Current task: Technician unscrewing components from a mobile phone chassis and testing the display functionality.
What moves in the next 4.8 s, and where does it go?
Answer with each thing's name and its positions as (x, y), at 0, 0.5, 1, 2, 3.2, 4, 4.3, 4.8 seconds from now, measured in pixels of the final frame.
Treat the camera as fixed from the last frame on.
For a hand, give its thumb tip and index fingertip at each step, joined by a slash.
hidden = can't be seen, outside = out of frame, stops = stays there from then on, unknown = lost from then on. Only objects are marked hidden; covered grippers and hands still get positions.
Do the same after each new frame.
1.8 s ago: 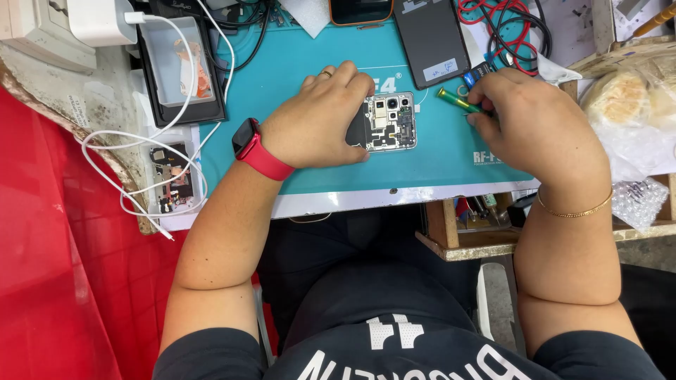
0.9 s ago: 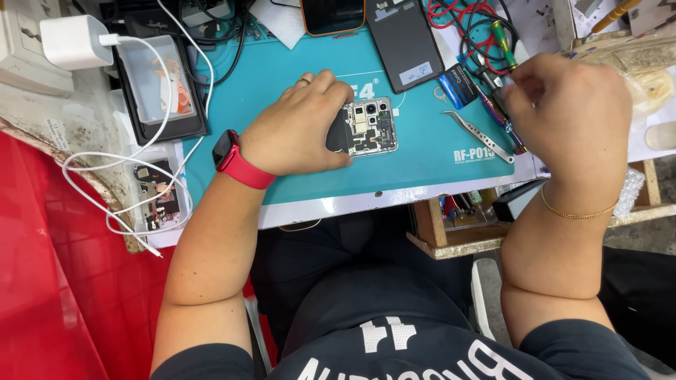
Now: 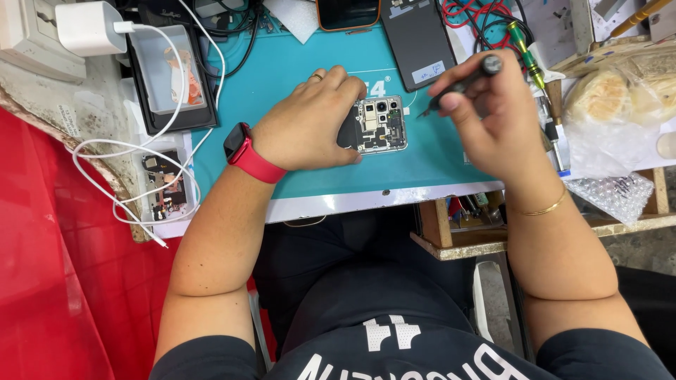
opened Samsung smartphone: (361, 126) (361, 127) (360, 126) (346, 132) (346, 132) (346, 132) (346, 132) (361, 126)
dark grey screwdriver: (461, 85) (452, 92) (429, 107) (401, 114) (409, 115) (418, 107) (460, 93) (455, 107)
left hand: (359, 163)/(357, 105) (358, 163)/(361, 99) (358, 162)/(357, 105) (352, 78)/(352, 71) (347, 84)/(357, 82) (331, 60)/(321, 72) (315, 67)/(318, 78) (361, 167)/(359, 100)
right hand: (445, 94)/(463, 80) (442, 99)/(465, 60) (418, 121)/(432, 91) (415, 121)/(415, 99) (412, 121)/(424, 94) (424, 104)/(449, 76) (458, 97)/(475, 54) (447, 121)/(446, 83)

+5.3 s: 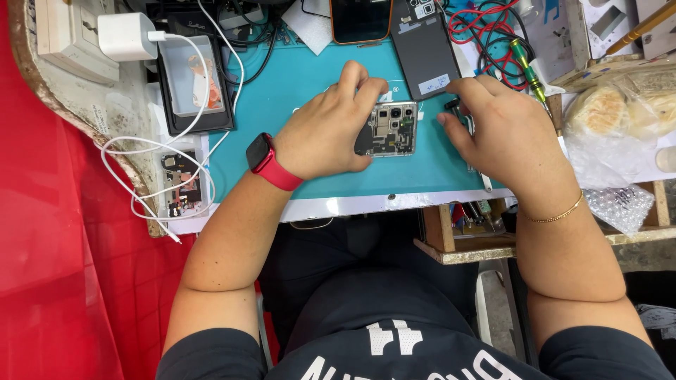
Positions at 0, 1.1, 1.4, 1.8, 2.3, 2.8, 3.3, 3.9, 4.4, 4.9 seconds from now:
opened Samsung smartphone: (371, 129) (370, 80) (359, 89) (360, 93) (358, 107) (352, 115) (349, 115) stops
left hand: (365, 159)/(377, 94) (314, 36)/(408, 49) (299, 36)/(413, 57) (294, 40)/(408, 63) (301, 48)/(392, 63) (298, 42)/(386, 60) (298, 43)/(386, 76) (299, 46)/(383, 88) stops
right hand: (445, 117)/(451, 93) (397, 145)/(412, 121) (393, 156)/(413, 134) (391, 156)/(410, 135) (390, 163)/(399, 103) (385, 169)/(393, 112) stops

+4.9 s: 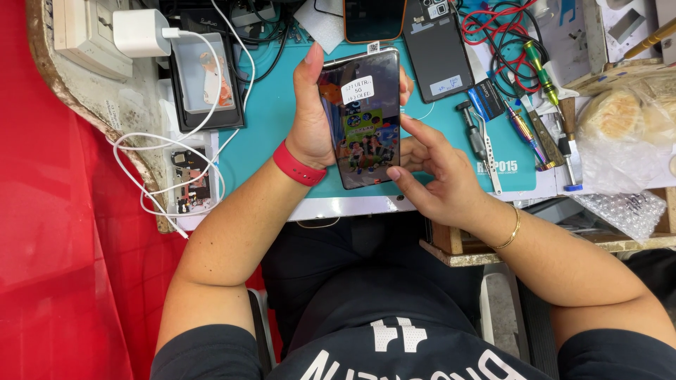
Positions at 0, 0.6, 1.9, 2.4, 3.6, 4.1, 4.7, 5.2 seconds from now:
left hand: (315, 45)/(399, 90) (313, 37)/(398, 70) (320, 35)/(399, 66) (320, 37)/(396, 79) stops
right hand: (394, 174)/(404, 118) (398, 164)/(419, 100) (402, 161)/(403, 107) (400, 161)/(402, 111) stops

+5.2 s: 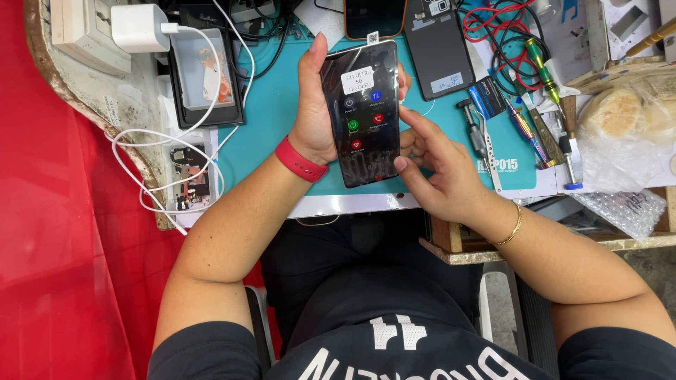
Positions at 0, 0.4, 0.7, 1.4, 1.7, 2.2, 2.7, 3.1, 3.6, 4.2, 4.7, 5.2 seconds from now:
opened Samsung smartphone: (363, 114) (364, 114) (364, 113) (364, 114) (364, 114) (363, 113) (364, 114) (364, 114) (364, 114) (363, 114) (371, 99) (398, 111)
left hand: (318, 36)/(397, 78) (319, 35)/(395, 80) (319, 36)/(396, 81) (319, 34)/(397, 82) (319, 34)/(397, 82) (319, 35)/(397, 83) (320, 35)/(396, 82) (319, 36)/(395, 83) (319, 35)/(395, 80) (320, 36)/(396, 84) (289, 32)/(416, 43) (418, 137)/(404, 80)
right hand: (401, 160)/(402, 112) (400, 161)/(401, 112) (400, 161)/(402, 111) (400, 161)/(402, 111) (399, 162)/(402, 111) (400, 161)/(402, 111) (399, 162)/(402, 111) (400, 161)/(402, 111) (400, 161)/(402, 111) (400, 161)/(403, 111) (417, 135)/(430, 76) (493, 118)/(499, 117)

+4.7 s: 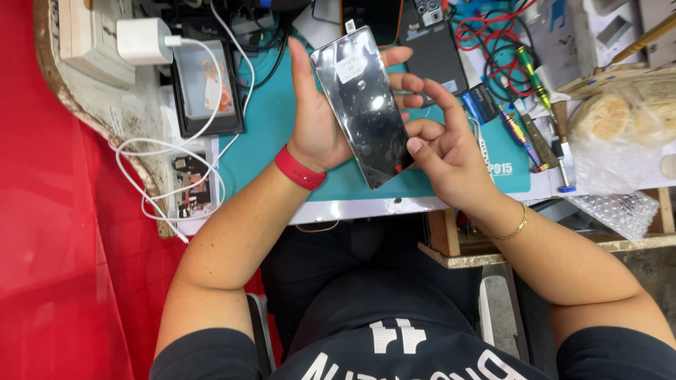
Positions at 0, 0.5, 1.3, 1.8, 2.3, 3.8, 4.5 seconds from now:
opened Samsung smartphone: (365, 108) (392, 119) (386, 143) (372, 148) (372, 148) (372, 148) (384, 144)
dark grey screwdriver: (468, 137) (468, 137) (491, 84) (455, 130) (450, 134) (449, 141) (458, 131)
left hand: (286, 45)/(408, 54) (412, 143)/(398, 89) (398, 177)/(389, 122) (352, 63)/(350, 56) (354, 68)/(348, 63) (378, 93)/(378, 80) (389, 190)/(395, 111)
right hand: (412, 142)/(423, 85) (485, 125)/(491, 124) (480, 103)/(495, 93) (448, 135)/(457, 102) (442, 142)/(454, 122) (458, 148)/(457, 136) (448, 145)/(468, 121)

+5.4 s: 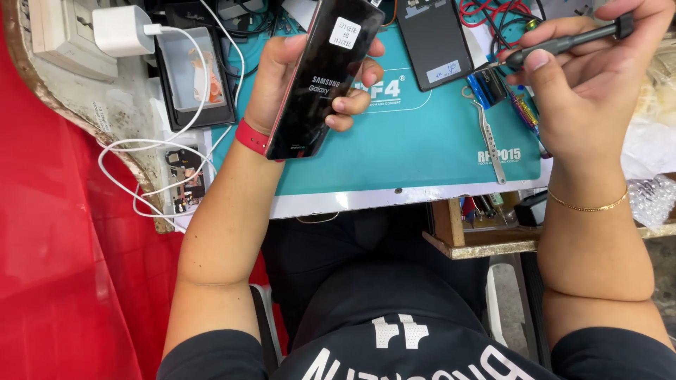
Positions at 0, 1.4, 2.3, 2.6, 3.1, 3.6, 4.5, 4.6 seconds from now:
opened Samsung smartphone: (322, 76) (369, 145) stops
dark grey screwdriver: (560, 44) (469, 87) (447, 124) (440, 133) (441, 134) (434, 144) (447, 148) (446, 147)
left hand: (302, 41)/(380, 50) (410, 117)/(400, 122) (323, 65)/(331, 72) (336, 61)/(331, 69) (334, 59)/(331, 66) (338, 64)/(333, 69) (354, 61)/(356, 62) (349, 61)/(351, 62)
right hand: (534, 44)/(597, 27) (449, 98)/(492, 70) (432, 140)/(448, 102) (425, 149)/(440, 120) (426, 149)/(439, 122) (414, 156)/(427, 140) (432, 150)/(437, 138) (440, 152)/(434, 143)

